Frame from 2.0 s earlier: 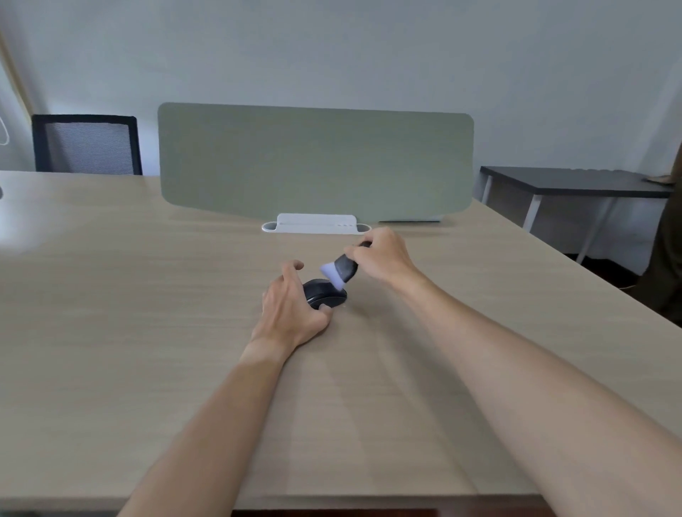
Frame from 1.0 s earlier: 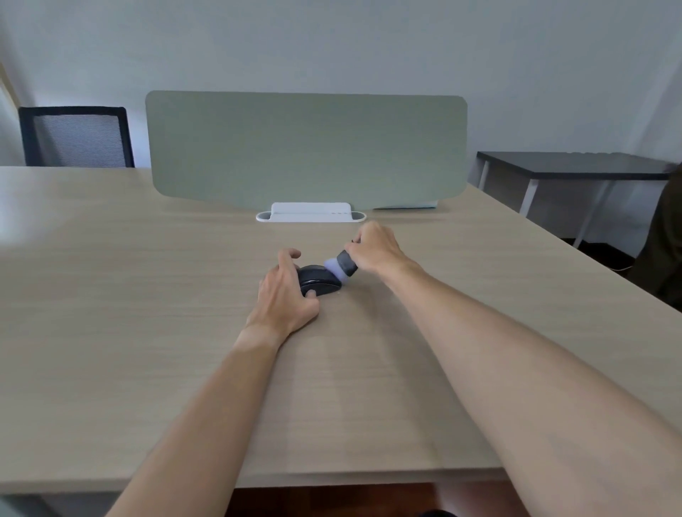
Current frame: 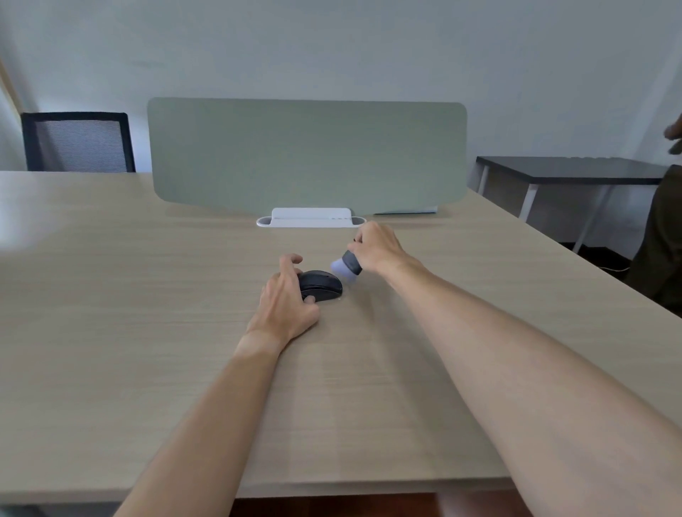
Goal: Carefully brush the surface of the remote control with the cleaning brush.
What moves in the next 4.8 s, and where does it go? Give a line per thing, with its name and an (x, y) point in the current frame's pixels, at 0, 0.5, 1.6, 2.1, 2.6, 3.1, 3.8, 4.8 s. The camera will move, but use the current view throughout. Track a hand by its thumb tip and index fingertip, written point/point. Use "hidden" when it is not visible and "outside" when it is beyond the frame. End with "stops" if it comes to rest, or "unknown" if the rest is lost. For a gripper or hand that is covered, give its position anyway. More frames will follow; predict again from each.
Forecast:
black cleaning brush with lavender bristles: (351, 262) (341, 255) (341, 268) (346, 266) (333, 267) (341, 275) (335, 269) (348, 256)
left hand: (307, 299)/(299, 262) (307, 298)/(301, 262) (327, 293)/(296, 261) (322, 296)/(310, 273) (314, 299)/(310, 277) (325, 294)/(308, 272) (330, 293)/(310, 276) (313, 294)/(308, 272)
right hand: (356, 244)/(366, 248) (348, 238)/(355, 250) (356, 256)/(367, 253) (355, 251)/(359, 260) (345, 257)/(354, 262) (352, 270)/(359, 272) (341, 252)/(345, 260) (355, 242)/(366, 241)

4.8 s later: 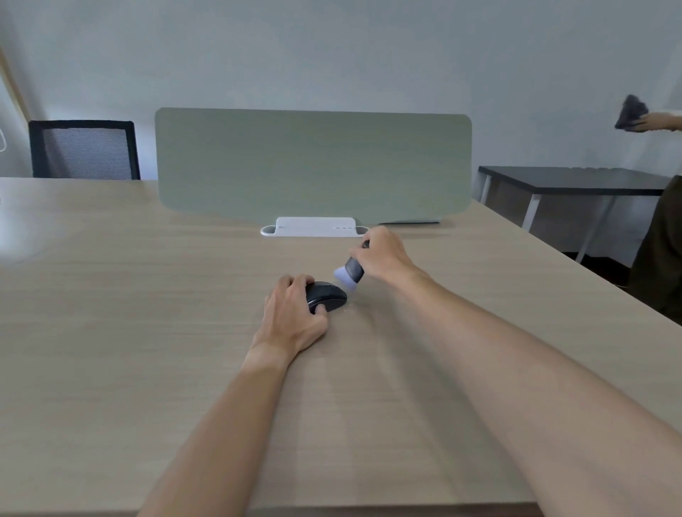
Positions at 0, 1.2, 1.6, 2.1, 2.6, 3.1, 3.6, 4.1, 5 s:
black cleaning brush with lavender bristles: (354, 268) (345, 266) (356, 270) (354, 269) (351, 275) (350, 279) (355, 272) (342, 264) (340, 277)
left hand: (319, 306)/(313, 283) (312, 308)/(315, 284) (309, 310)/(317, 282) (302, 312)/(322, 277) (336, 299)/(324, 287) (328, 301)/(306, 269) (338, 305)/(313, 281) (339, 308)/(317, 287) (321, 310)/(322, 293)
right hand: (361, 253)/(372, 253) (351, 247)/(359, 251) (361, 261)/(369, 257) (367, 253)/(373, 255) (361, 259)/(375, 265) (358, 264)/(374, 268) (360, 254)/(372, 262) (349, 246)/(357, 257) (344, 261)/(350, 271)

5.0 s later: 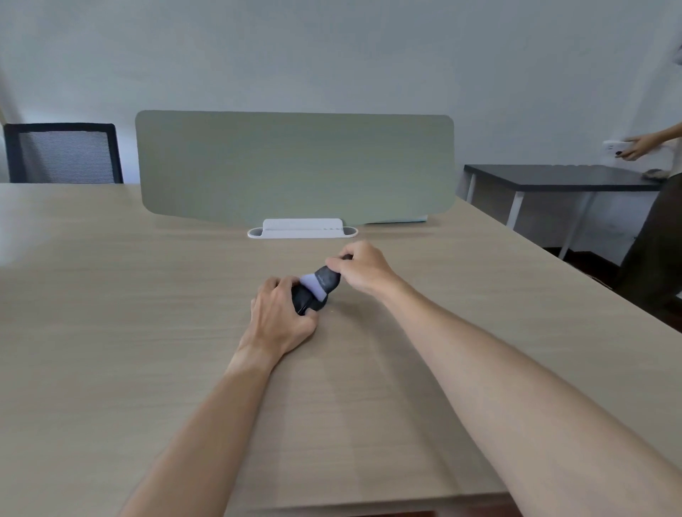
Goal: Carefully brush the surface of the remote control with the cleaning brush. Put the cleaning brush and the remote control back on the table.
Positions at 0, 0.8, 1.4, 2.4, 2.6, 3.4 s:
black cleaning brush with lavender bristles: (327, 278) (334, 280) (330, 268) (364, 269) (375, 288) (359, 300)
left hand: (309, 312)/(309, 294) (310, 310)/(296, 288) (309, 309)/(297, 282) (289, 311)/(313, 278) (306, 295)/(316, 288) (320, 316)/(321, 294)
right hand: (331, 262)/(337, 272) (344, 273)/(351, 276) (334, 251)/(350, 258) (383, 275)/(386, 284) (384, 297)/(384, 305) (358, 311)/(363, 314)

